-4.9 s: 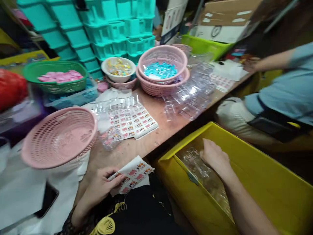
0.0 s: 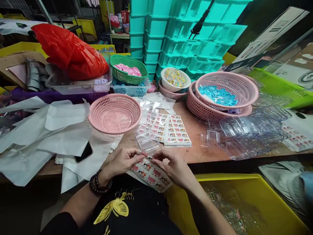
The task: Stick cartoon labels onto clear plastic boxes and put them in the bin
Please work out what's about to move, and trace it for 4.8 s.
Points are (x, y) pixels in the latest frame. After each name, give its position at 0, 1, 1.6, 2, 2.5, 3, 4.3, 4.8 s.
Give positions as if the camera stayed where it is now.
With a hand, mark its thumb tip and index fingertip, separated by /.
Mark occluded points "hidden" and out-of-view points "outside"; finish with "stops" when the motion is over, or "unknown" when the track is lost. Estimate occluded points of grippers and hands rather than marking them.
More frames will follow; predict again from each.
cartoon label sheet with white backing: (151, 174) (150, 162) (149, 161) (149, 162) (149, 161) (149, 162) (149, 165) (142, 162)
clear plastic box: (145, 138) (145, 138) (145, 138) (145, 138) (145, 138) (145, 138) (151, 129) (158, 97)
small cartoon label: hidden (150, 125) (145, 133) (144, 135) (144, 135) (147, 131) hidden hidden
left hand: (146, 157)/(146, 158) (142, 154)/(136, 159) (142, 158)/(139, 161) (141, 158)/(138, 161) (143, 157)/(139, 161) (145, 157)/(141, 159) (147, 157)/(143, 159) (152, 155)/(149, 152)
right hand: (152, 159)/(153, 160) (149, 122)/(155, 123) (146, 131)/(152, 133) (146, 132)/(151, 133) (147, 133)/(150, 133) (145, 124)/(154, 129) (149, 117)/(155, 123) (156, 95)/(161, 101)

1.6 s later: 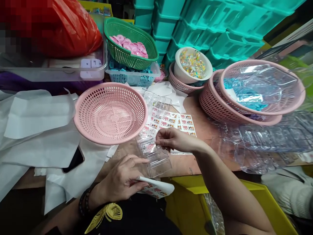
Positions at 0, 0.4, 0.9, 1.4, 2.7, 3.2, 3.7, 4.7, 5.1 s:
cartoon label sheet with white backing: (155, 187) (154, 186) (155, 184) (153, 182) (153, 185) (144, 177) (122, 181) (161, 201) (161, 204)
clear plastic box: (151, 145) (151, 145) (151, 145) (151, 145) (157, 134) (174, 96) (35, 109) (58, 108) (58, 108)
small cartoon label: (151, 145) (148, 145) (148, 143) (152, 138) hidden hidden hidden hidden hidden
left hand: (145, 182)/(141, 184) (144, 180)/(140, 183) (147, 177)/(140, 180) (149, 174)/(143, 177) (150, 173)/(145, 175) (157, 171)/(153, 165) (126, 175)/(116, 181) (164, 187)/(157, 183) (161, 194)/(153, 188)
right hand: (152, 144)/(160, 144) (151, 142)/(157, 144) (152, 141)/(156, 144) (150, 129)/(160, 135) (156, 120)/(162, 126) (173, 93)/(178, 101) (28, 107)/(41, 89) (177, 192)/(177, 187) (183, 192)/(174, 188)

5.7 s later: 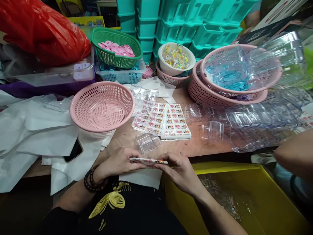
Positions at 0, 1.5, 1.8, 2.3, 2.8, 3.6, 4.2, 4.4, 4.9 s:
cartoon label sheet with white backing: (145, 167) (145, 174) (148, 174) (149, 173) (150, 170) (146, 170) (147, 169) (147, 169) (145, 175)
small cartoon label: hidden hidden (165, 143) (146, 137) (146, 137) (147, 136) (149, 139) (149, 138) (147, 137)
left hand: (145, 166)/(142, 167) (145, 176)/(144, 175) (142, 171)/(142, 172) (133, 165)/(140, 167) (134, 163)/(141, 165) (138, 162)/(138, 165) (138, 162)/(140, 165) (138, 161)/(140, 164) (142, 169)/(144, 158)
right hand: (155, 163)/(156, 164) (163, 168)/(159, 171) (169, 144)/(171, 145) (142, 132)/(147, 133) (143, 131)/(147, 133) (159, 145)/(159, 135) (157, 151)/(153, 150) (159, 151)/(153, 148) (154, 169)/(153, 171)

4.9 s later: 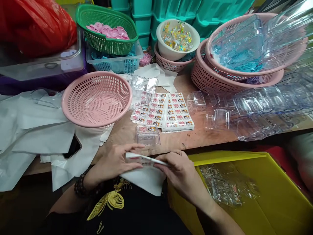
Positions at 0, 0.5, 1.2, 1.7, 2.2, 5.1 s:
cartoon label sheet with white backing: (145, 170) (144, 175) (151, 172) (145, 164) (148, 162) (142, 165)
small cartoon label: hidden (146, 159) (154, 142) (146, 139) (147, 139) hidden
left hand: (142, 163)/(144, 152) (143, 159)/(142, 162) (139, 167)/(144, 169) (133, 159)/(138, 161) (137, 158)/(141, 159) (137, 155)/(136, 159)
right hand: (155, 163)/(154, 165) (154, 161)/(152, 160) (159, 142)/(161, 145) (147, 135)/(154, 139) (148, 135)/(154, 139) unknown

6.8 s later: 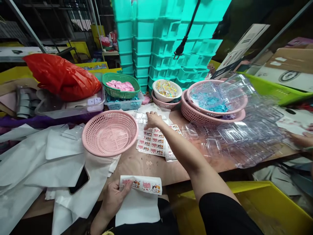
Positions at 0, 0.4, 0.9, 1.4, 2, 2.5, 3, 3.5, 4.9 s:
cartoon label sheet with white backing: (139, 197) (139, 197) (143, 184) (146, 183) (145, 194) (151, 195) (153, 194) (150, 180) (150, 181)
row of clear plastic boxes: (144, 119) (158, 135) (148, 149) (149, 155) stops
small cartoon label: hidden hidden hidden hidden (153, 181) (158, 139) (150, 143) (146, 142) (145, 141)
left hand: (131, 180)/(131, 186) (131, 182)/(130, 186) (132, 169)/(132, 171) (139, 175)/(129, 152) (147, 187)/(137, 198) (146, 180)/(146, 182) (147, 184)/(148, 186) (147, 173)/(146, 177) (148, 170)/(147, 174)
right hand: (145, 129)/(146, 114) (168, 142)/(157, 123) (156, 151)/(143, 141) (157, 172)/(159, 169) (162, 180)/(160, 182) (164, 148)/(161, 141) (151, 141)/(156, 142) (146, 141)/(152, 142) (147, 141)/(151, 143)

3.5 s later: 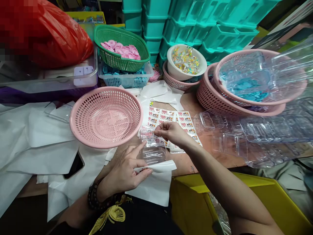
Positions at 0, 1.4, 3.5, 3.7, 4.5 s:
cartoon label sheet with white backing: (153, 180) (152, 180) hidden (12, 127) (12, 127)
row of clear plastic boxes: (153, 146) (153, 146) (153, 146) (153, 146) (154, 154)
right hand: (150, 133)/(158, 133) (152, 132)/(156, 133) (183, 161)/(184, 161) (182, 162)/(182, 161) (178, 146)/(179, 146)

